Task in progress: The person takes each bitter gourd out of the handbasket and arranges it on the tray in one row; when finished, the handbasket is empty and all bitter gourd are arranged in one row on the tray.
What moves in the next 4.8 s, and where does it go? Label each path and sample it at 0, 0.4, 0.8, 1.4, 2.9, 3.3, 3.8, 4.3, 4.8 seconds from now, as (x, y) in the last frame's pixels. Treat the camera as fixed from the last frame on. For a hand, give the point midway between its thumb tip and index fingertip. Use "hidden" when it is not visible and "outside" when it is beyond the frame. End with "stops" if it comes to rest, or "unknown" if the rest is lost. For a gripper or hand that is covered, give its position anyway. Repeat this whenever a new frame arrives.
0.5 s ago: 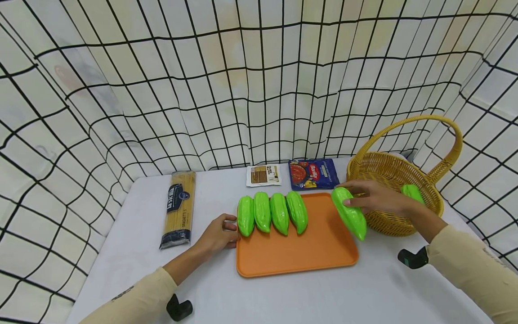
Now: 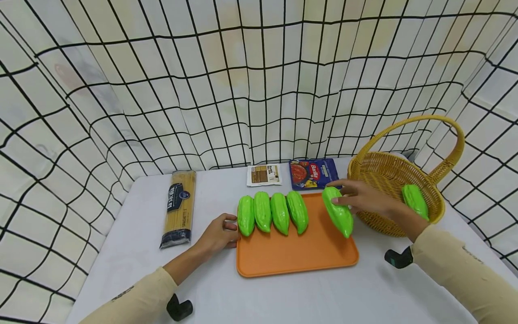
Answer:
green bitter gourd: (338, 212) (330, 211) (325, 210) (316, 209) stops
right hand: (319, 193) (312, 194) (307, 193) (299, 193) (307, 188) (323, 193) (349, 189) (370, 176) (376, 174)

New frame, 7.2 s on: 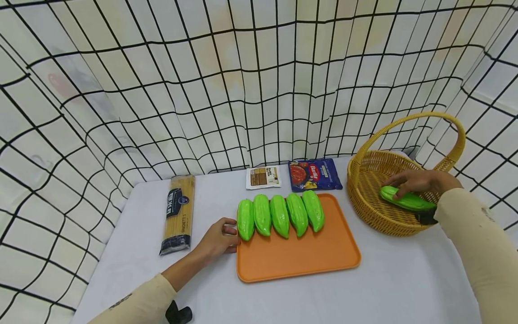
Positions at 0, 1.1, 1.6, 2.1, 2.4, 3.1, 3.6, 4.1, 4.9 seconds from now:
green bitter gourd: (407, 199) (398, 190) (392, 186) (387, 190) (385, 194) (377, 203) (357, 205) (342, 206) (334, 209)
right hand: (375, 192) (369, 178) (367, 172) (363, 174) (362, 177) (354, 186) (336, 187) (323, 187) (315, 190)

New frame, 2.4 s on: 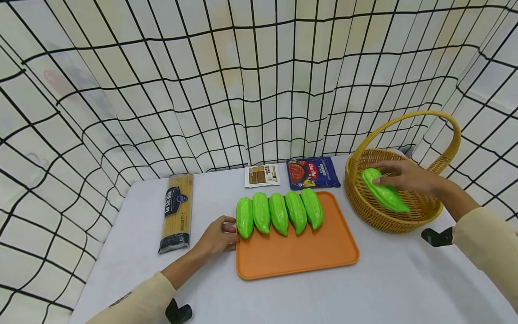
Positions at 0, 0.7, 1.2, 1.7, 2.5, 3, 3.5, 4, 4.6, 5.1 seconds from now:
green bitter gourd: (384, 191) (378, 200) (358, 201) (343, 202) (333, 205) (330, 206) stops
right hand: (360, 175) (352, 183) (335, 185) (321, 185) (313, 188) (311, 188) (313, 191) stops

